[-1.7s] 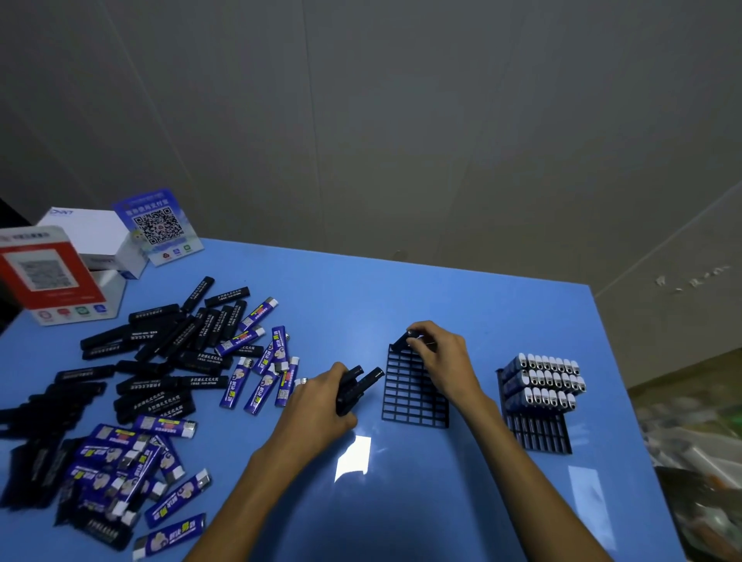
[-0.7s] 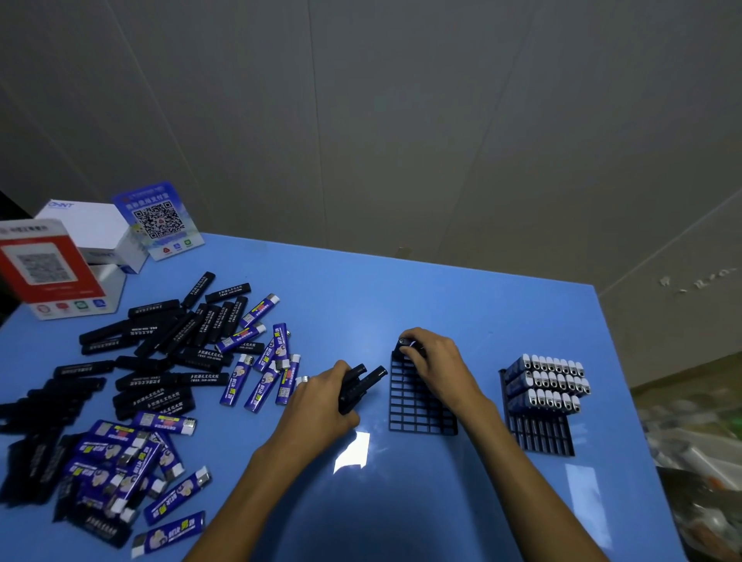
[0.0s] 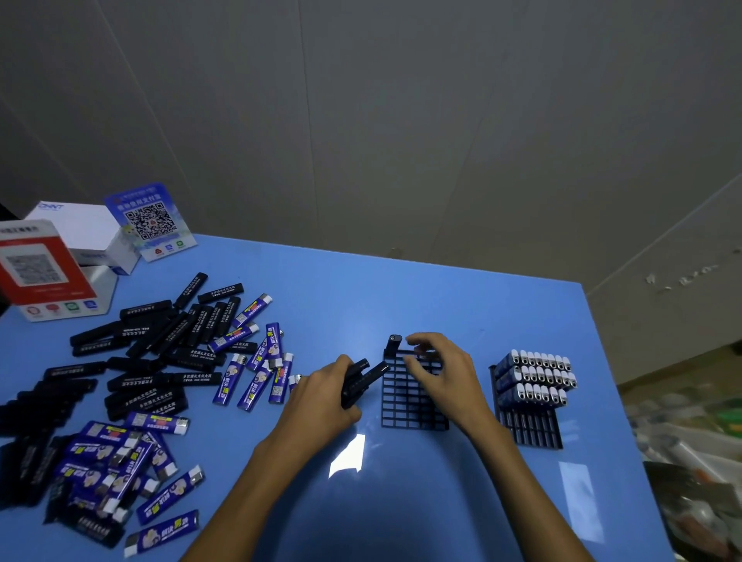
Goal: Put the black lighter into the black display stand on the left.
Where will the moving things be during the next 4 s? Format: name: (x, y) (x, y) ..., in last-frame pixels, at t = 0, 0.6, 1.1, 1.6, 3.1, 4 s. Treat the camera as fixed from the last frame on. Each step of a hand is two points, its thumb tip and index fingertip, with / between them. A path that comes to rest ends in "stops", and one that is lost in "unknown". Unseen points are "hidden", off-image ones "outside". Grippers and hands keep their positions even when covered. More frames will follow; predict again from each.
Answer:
bunch of black lighters: (359, 382) (375, 392) (358, 391) (353, 386) (379, 408) (367, 403)
black lighter: hidden (388, 385) (422, 357) (411, 344) stops
black lighter: hidden hidden hidden hidden (385, 400) (408, 376)
left hand: (353, 404)/(351, 378) (368, 411)/(367, 385) (359, 416)/(354, 388) (355, 408)/(351, 379) (381, 424)/(379, 395) (365, 420)/(365, 397)
right hand: (407, 358)/(407, 342) (393, 376)/(393, 389) (427, 359)/(434, 354) (416, 342)/(412, 338) (389, 389)/(390, 383) (431, 367)/(429, 366)

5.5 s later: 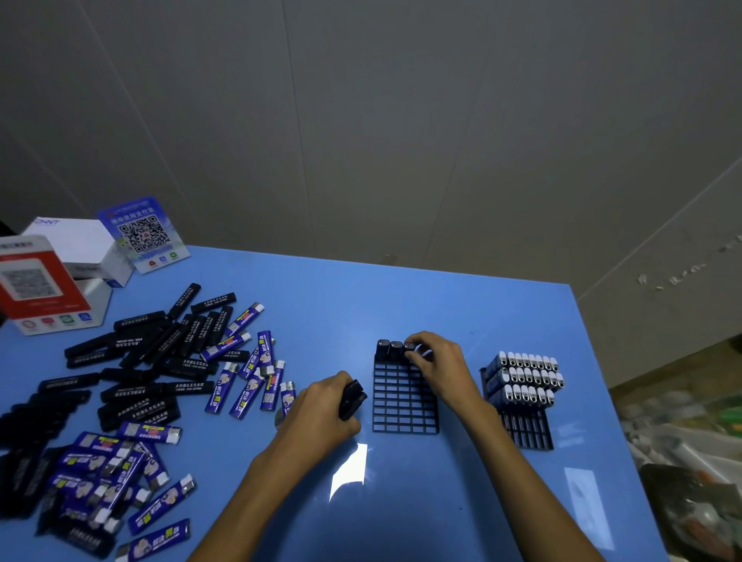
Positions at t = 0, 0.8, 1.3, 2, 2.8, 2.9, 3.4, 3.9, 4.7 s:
bunch of black lighters: (351, 399) (364, 408) (369, 410) (356, 413) (356, 409) (356, 407) (354, 406) (354, 401) (371, 412)
black lighter: hidden (371, 400) (375, 402) (421, 367) (423, 348) stops
left hand: (348, 419)/(349, 400) (366, 425)/(364, 403) (369, 428)/(366, 411) (353, 423)/(356, 411) (355, 419)/(357, 407) (355, 416)/(358, 405) (354, 417)/(356, 405) (352, 411)/(356, 400) (389, 421)/(377, 409)
right hand: (408, 352)/(407, 347) (373, 401)/(374, 391) (383, 398)/(382, 397) (437, 367)/(434, 356) (431, 346)/(427, 340) (428, 348)/(425, 342) (426, 351)/(422, 345) (422, 351)/(421, 341) (376, 399)/(385, 415)

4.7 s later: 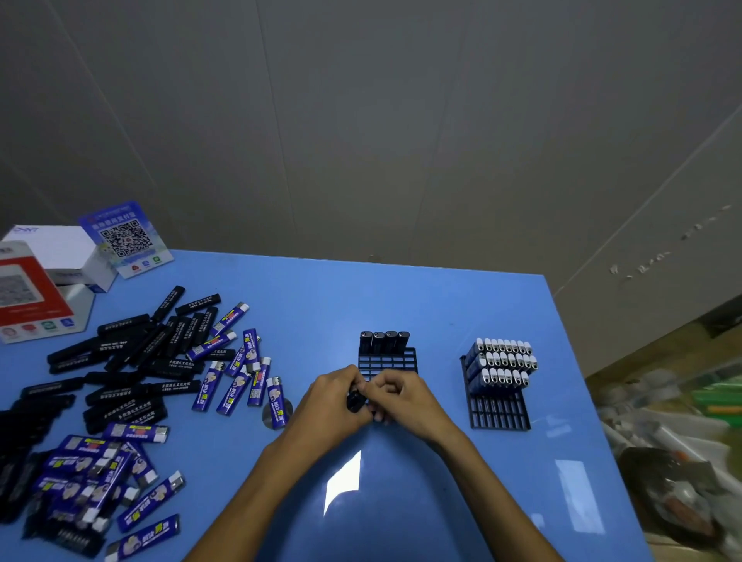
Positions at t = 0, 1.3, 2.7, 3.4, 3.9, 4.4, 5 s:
bunch of black lighters: (355, 399) (346, 390) (336, 386) (341, 400) (331, 404) hidden hidden
black lighter: (362, 395) (418, 348) (415, 339) stops
black lighter: hidden hidden hidden (346, 395) (340, 399) (373, 365) (374, 365)
left hand: (372, 407)/(360, 395) (373, 391)/(364, 398) (360, 381)/(345, 393) (354, 408)/(343, 407) (350, 410)/(333, 412) (324, 413)/(323, 403) (311, 396)/(337, 382)
right hand: (358, 385)/(368, 401) (426, 344)/(426, 338) (417, 344)/(416, 331) (349, 406)/(348, 392) (355, 395)/(353, 390) (389, 361)/(392, 356) (389, 358)/(392, 356)

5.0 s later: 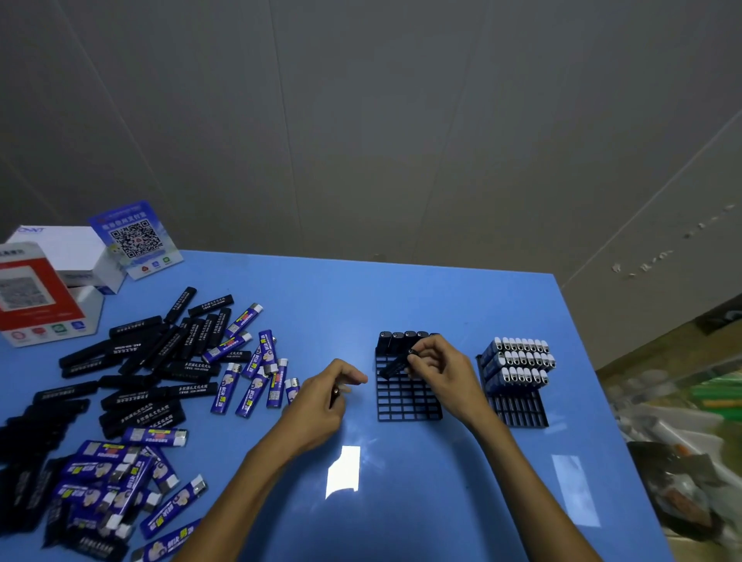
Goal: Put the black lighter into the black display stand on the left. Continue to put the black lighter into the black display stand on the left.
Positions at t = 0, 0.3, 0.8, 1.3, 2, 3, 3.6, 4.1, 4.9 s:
black lighter: (397, 365) (401, 358) (395, 346) (384, 348) stops
black lighter: (335, 395) (338, 394) (338, 384) (334, 389) (336, 389) (395, 378) (407, 347) (399, 346) (397, 349)
left hand: (334, 398)/(361, 383) (340, 382)/(356, 368) (348, 379)/(356, 381) (348, 382)/(351, 387) (347, 388)/(352, 393) (372, 398)/(368, 381) (357, 381)/(350, 361) (353, 380)/(347, 361) (331, 405)/(325, 378)
right hand: (411, 359)/(415, 356) (414, 353)/(419, 351) (407, 350)/(403, 340) (394, 350)/(388, 339) (397, 353)/(391, 332) (411, 375)/(409, 367) (414, 357)/(416, 348) (404, 348)/(400, 340) (394, 394)/(401, 362)

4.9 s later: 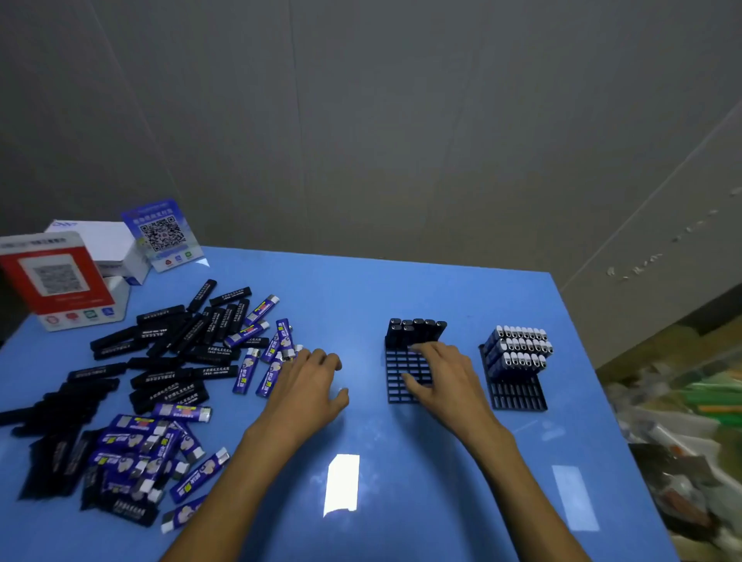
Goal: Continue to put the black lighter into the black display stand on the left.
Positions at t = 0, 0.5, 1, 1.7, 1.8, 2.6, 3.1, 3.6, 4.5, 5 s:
handful of black lighters: (66, 406) (66, 406) (66, 406) (66, 406) (66, 406) (87, 403) (89, 398) (113, 395) (124, 396) (126, 393)
left hand: (348, 381)/(341, 357) (271, 442)/(260, 405) (101, 437)/(99, 396) (51, 468)/(45, 387) (38, 455)/(37, 386) (53, 425)/(61, 398) (68, 414)/(105, 370) (77, 437)/(115, 359) (94, 402)/(110, 374) (101, 406)/(112, 373)
right hand: (406, 371)/(411, 343) (337, 419)/(343, 381) (190, 417)/(210, 380) (142, 411)/(163, 378) (142, 412)/(165, 378) (138, 420)/(162, 390) (150, 425)/(172, 399) (164, 419)/(186, 394) (165, 415)/(186, 391) (161, 416)/(181, 395)

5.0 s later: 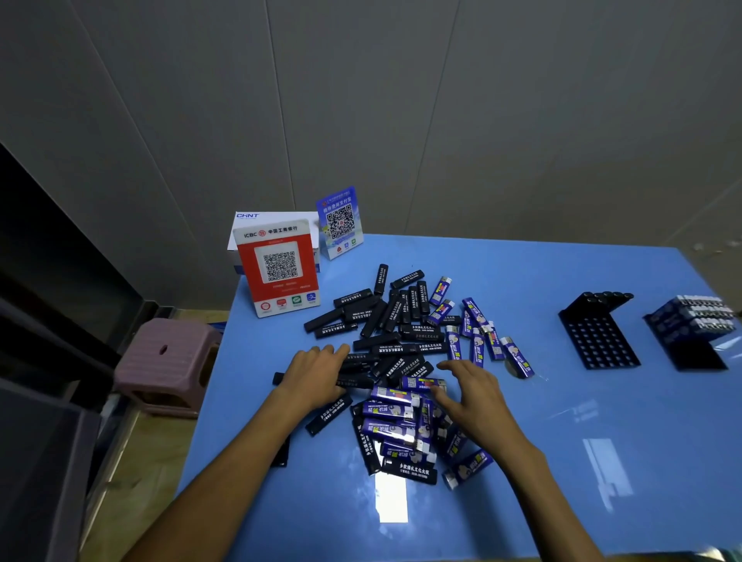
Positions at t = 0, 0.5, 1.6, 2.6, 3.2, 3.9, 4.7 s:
handful of black lighters: (352, 370) (350, 360) (604, 436) (702, 378) (707, 362) (719, 368) (626, 350)
black lighter: hidden hidden hidden hidden (701, 345) (713, 349) (631, 304)
left hand: (345, 382)/(344, 352) (346, 370)/(342, 350) (596, 452)/(583, 417) (694, 391)/(677, 367) (703, 373)/(685, 352) (717, 377)/(696, 359) (626, 358)/(608, 344)
right hand: (435, 385)/(437, 366) (439, 391)/(443, 372) (713, 497)/(713, 464) outside (740, 343)/(727, 333) (737, 336)/(721, 343) (642, 306)/(635, 299)

